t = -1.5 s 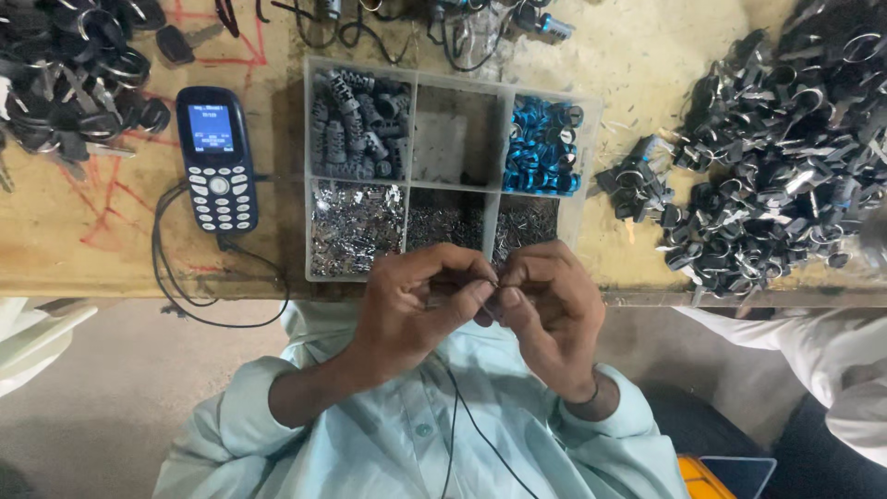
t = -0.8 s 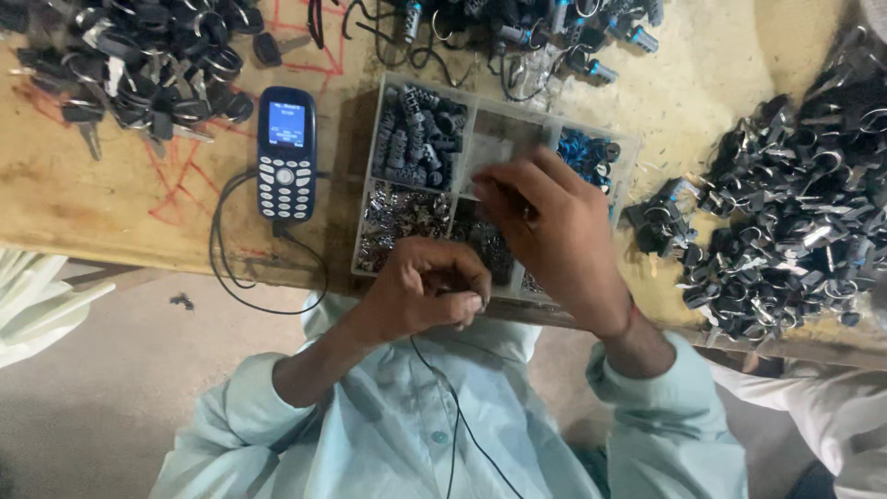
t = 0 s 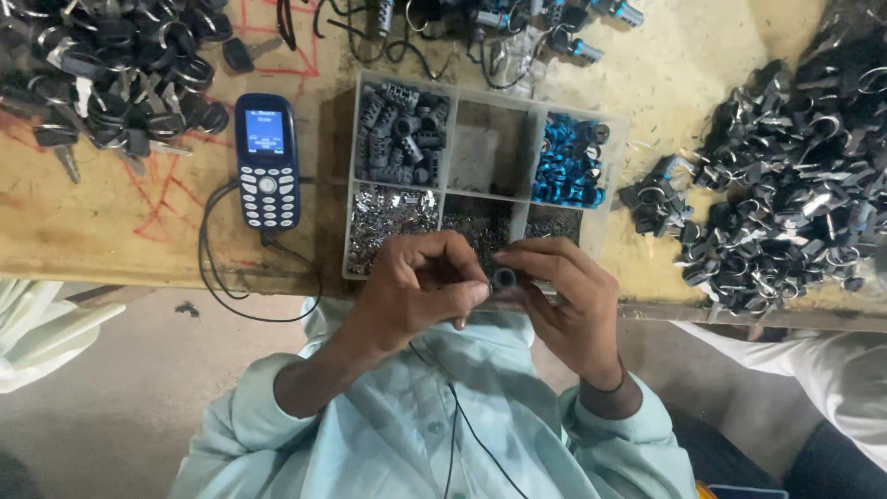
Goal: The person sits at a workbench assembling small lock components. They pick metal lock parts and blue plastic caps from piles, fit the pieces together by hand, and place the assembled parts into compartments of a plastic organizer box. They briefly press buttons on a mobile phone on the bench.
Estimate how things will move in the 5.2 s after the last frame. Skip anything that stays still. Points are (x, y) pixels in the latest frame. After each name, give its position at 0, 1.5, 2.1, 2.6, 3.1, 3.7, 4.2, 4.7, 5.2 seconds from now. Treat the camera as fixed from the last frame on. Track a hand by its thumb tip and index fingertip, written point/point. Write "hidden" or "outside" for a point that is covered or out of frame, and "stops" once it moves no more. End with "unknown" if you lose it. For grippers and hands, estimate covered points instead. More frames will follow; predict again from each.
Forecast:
bunch of black keys with lock cylinders: (660, 205) (660, 205) (660, 205) (659, 200) hidden hidden (679, 193) (645, 223) (645, 223)
blue lock cap: hidden (582, 234) (538, 264) (500, 290) hidden hidden hidden hidden hidden
left hand: (479, 292)/(474, 289) (488, 288)/(511, 276) (474, 309)/(502, 288) (491, 294)/(509, 273) (510, 326)/(545, 301) (491, 338)/(510, 325) (439, 262)/(439, 208) (389, 260)/(381, 249) (404, 265)/(402, 248)
right hand: (507, 289)/(510, 261) (588, 227)/(577, 221) (516, 313)/(525, 274) (647, 239)/(641, 210) (563, 326)/(572, 296) (552, 340)/(520, 286) (721, 232)/(757, 171) (474, 272)/(475, 253) (471, 258)/(483, 246)

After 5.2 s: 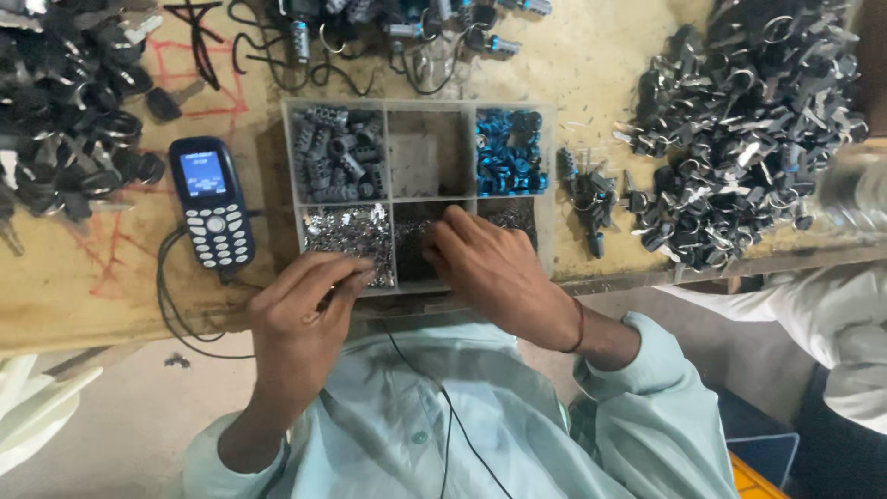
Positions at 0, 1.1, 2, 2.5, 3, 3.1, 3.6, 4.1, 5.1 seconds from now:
left hand: (365, 278)/(359, 261) (435, 268)/(435, 256) (439, 275)/(441, 261) (439, 296)/(446, 270) (439, 289)/(444, 280) (441, 286)/(444, 279) (447, 291)/(447, 282) (452, 295)/(462, 287) (425, 286)/(430, 282)
right hand: (433, 260)/(442, 246) (468, 259)/(467, 255) (467, 269)/(466, 255) (469, 289)/(471, 278) (496, 265)/(496, 252) (508, 256)/(515, 244) (513, 249)/(504, 239) (471, 309)/(485, 295) (392, 141)/(384, 122)

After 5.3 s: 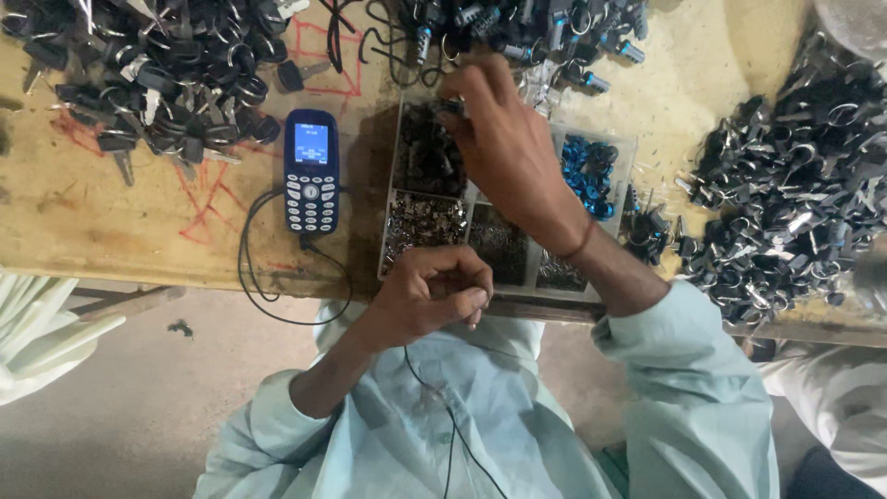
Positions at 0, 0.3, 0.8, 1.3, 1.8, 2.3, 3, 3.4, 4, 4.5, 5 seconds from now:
bunch of black keys with lock cylinders: (646, 229) (646, 229) (646, 229) (646, 229) (646, 229) (646, 229) (646, 229) (646, 229) (655, 238) (633, 283) (637, 318)
grey lock barrel: (450, 107) (512, 283) (511, 284) (520, 294) hidden hidden hidden hidden hidden hidden hidden
blue lock cap: hidden hidden hidden hidden hidden hidden (534, 290) (512, 304) (507, 283) (537, 310) hidden
left hand: (481, 297)/(484, 293) (484, 314)/(488, 308) (506, 307)/(497, 305) (515, 308)/(518, 283) (498, 291)/(505, 277) (499, 297)/(504, 284) (503, 318)/(520, 300) (496, 327)/(514, 305) (499, 294)/(513, 268) (514, 313)/(540, 289) (498, 337)/(512, 324)
right hand: (450, 115)/(455, 90) (519, 297)/(517, 248) (528, 299)/(522, 280) (514, 317)/(527, 275) (580, 168)/(592, 166) (580, 157)/(587, 154) (541, 308)/(539, 283) (522, 317)/(522, 286) (642, 232)/(655, 215) (578, 330)/(573, 305) (554, 350)/(526, 297)

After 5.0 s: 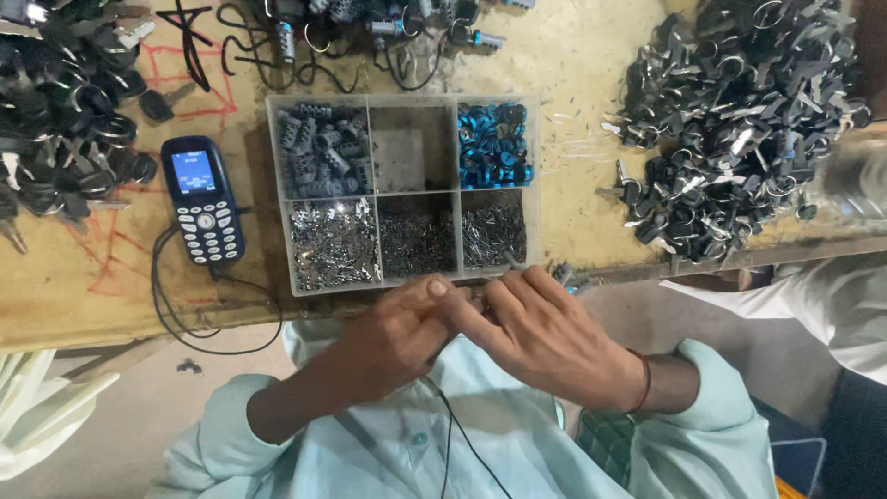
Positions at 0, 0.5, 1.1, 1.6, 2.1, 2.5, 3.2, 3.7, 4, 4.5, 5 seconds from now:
bunch of black keys with lock cylinders: (563, 280) (568, 182) (564, 192) stops
left hand: (448, 323)/(457, 309) (363, 258)/(352, 247) (387, 274)/(387, 258) (437, 276)/(443, 253) (436, 276)/(442, 259) (437, 281)/(435, 269) (252, 241)/(237, 232) (237, 245)/(229, 231) (236, 242)/(224, 233) (217, 242)/(201, 235) (229, 256)/(223, 219)
right hand: (506, 326)/(454, 280) (583, 182)/(587, 154) (442, 264)/(444, 253) (468, 268)/(457, 270) (466, 270)/(455, 269) (454, 274)/(455, 253) (513, 231)/(511, 225) (505, 223)/(508, 214) stops

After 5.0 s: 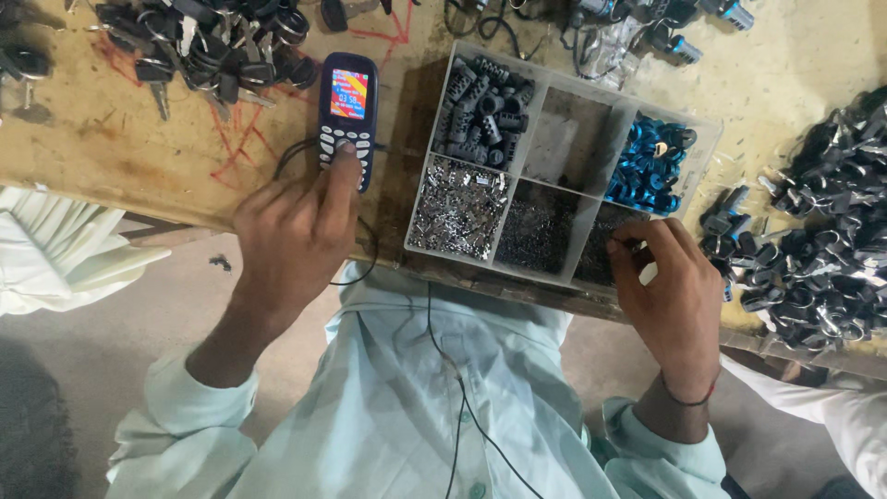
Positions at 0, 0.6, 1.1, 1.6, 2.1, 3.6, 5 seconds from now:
left hand: (340, 187)/(350, 150) (431, 229)/(425, 217) (562, 304)/(568, 298) (556, 306)/(560, 290) (532, 300)/(535, 287) (538, 299)/(528, 295) (535, 310)/(535, 299)
right hand: (616, 245)/(624, 238) (604, 266)/(619, 255) (574, 317)/(585, 307) (568, 304)/(586, 292) (544, 301)/(558, 288) (568, 295)/(576, 281) (570, 293)/(580, 287)

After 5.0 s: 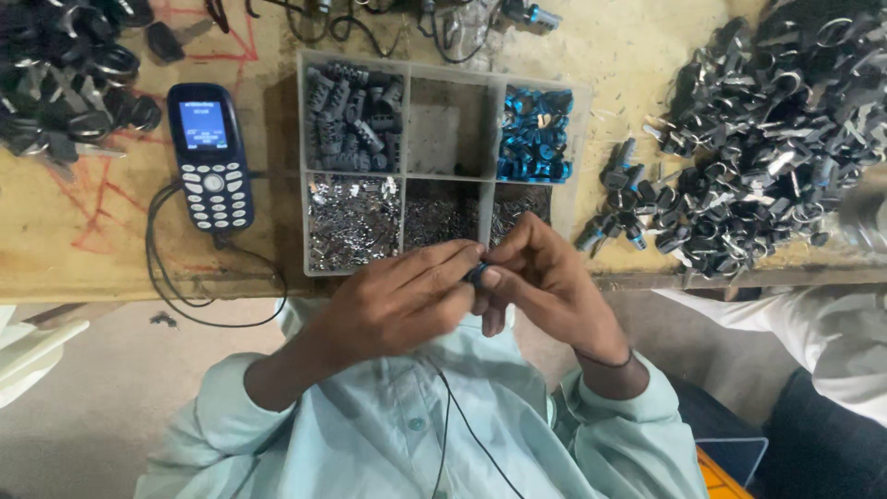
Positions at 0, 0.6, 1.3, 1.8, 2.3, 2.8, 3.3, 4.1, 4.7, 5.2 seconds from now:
bunch of black keys with lock cylinders: (622, 202) (622, 202) (569, 355) (541, 332) (525, 318) (510, 305) (495, 310) (618, 174) stops
blue lock cap: (480, 276) (461, 299) (493, 301) hidden hidden hidden (478, 291) hidden hidden hidden
left hand: (458, 299)/(452, 288) (455, 307)/(460, 283) (484, 308)/(494, 282) (468, 322)/(490, 299) (488, 328)/(492, 308) (491, 318)/(497, 255) (482, 323)/(489, 240) (360, 252)/(351, 229) (362, 262)/(341, 256) (433, 268)/(424, 256)
right hand: (493, 273)/(502, 264) (609, 256)/(606, 236) (559, 346)/(588, 320) (532, 344)/(504, 250) (549, 344)/(486, 262) (519, 292)/(524, 235) (505, 309)/(505, 246) (639, 197)/(630, 196) (465, 253)/(449, 227) (477, 243)/(470, 246)

